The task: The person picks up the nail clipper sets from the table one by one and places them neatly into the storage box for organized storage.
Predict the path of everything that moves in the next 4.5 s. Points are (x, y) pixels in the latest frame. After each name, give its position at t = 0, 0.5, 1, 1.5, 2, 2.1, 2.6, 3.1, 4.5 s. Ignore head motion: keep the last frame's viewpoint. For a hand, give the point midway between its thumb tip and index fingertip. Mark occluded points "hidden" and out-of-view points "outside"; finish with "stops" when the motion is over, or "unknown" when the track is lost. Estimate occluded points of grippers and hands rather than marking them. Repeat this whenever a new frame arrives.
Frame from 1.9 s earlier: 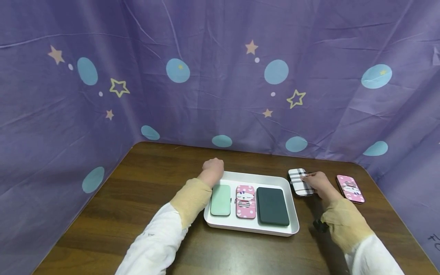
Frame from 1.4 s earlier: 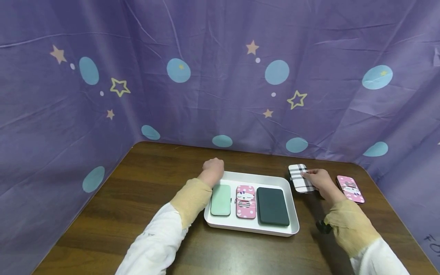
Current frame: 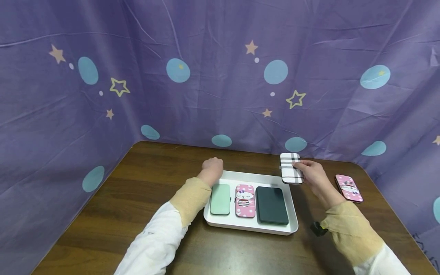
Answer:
white plaid nail clipper case: (291, 168) (282, 170) (270, 173) (258, 177) (244, 181) (242, 182) (232, 187) (227, 192) (221, 196)
left hand: (214, 167) (214, 167) (214, 167) (214, 167) (213, 166) (213, 166) (214, 167) (213, 167) (207, 175)
right hand: (289, 163) (281, 163) (269, 166) (256, 169) (242, 173) (240, 174) (230, 179) (226, 186) (220, 189)

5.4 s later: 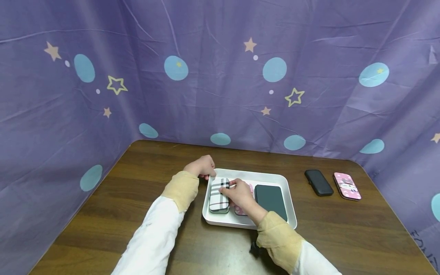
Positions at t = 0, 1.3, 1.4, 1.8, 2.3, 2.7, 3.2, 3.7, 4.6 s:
right hand: (219, 188) (221, 190) (221, 190) (221, 190) (223, 192) (227, 193) (232, 191) (246, 182) (284, 178)

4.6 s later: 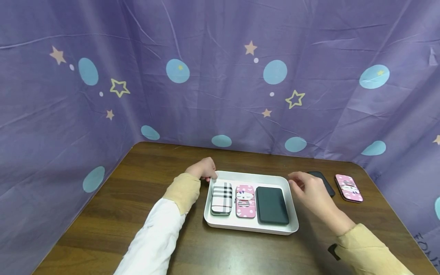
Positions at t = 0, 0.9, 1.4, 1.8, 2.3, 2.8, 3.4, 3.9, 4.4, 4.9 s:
right hand: (285, 179) (301, 172) (307, 169) (309, 168) (311, 172) (318, 180) (321, 186) stops

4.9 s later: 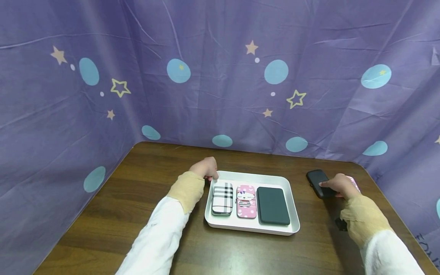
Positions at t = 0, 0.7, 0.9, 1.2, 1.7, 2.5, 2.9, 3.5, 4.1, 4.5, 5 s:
black nail clipper case: (321, 184) (321, 184) (321, 184) (321, 184) (320, 184) (316, 177) (314, 175) (309, 171) (302, 170) (295, 170) (286, 173)
right hand: (321, 186) (322, 182) (323, 181) (324, 181) (319, 184) (312, 178) (311, 174) (306, 170) (300, 170) (294, 168) (285, 170)

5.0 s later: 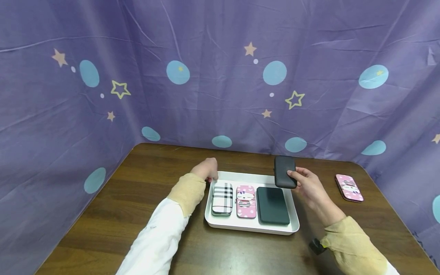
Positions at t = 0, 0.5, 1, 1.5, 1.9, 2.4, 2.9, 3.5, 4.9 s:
black nail clipper case: (285, 172) (273, 176) (265, 182) (257, 185) (252, 188) (248, 193) (247, 196) stops
right hand: (285, 170) (272, 174) (265, 181) (257, 184) (252, 186) (247, 191) (245, 194) (245, 196) (246, 203)

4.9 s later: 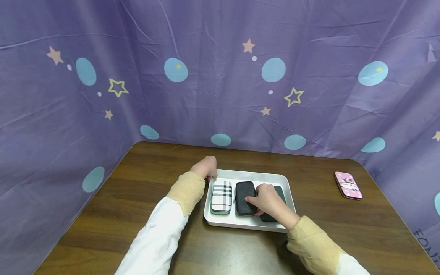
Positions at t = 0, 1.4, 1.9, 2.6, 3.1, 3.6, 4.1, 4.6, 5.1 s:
right hand: (245, 201) (246, 201) (249, 192) (262, 181) (277, 175) (291, 172) (304, 169) (317, 168) (331, 164)

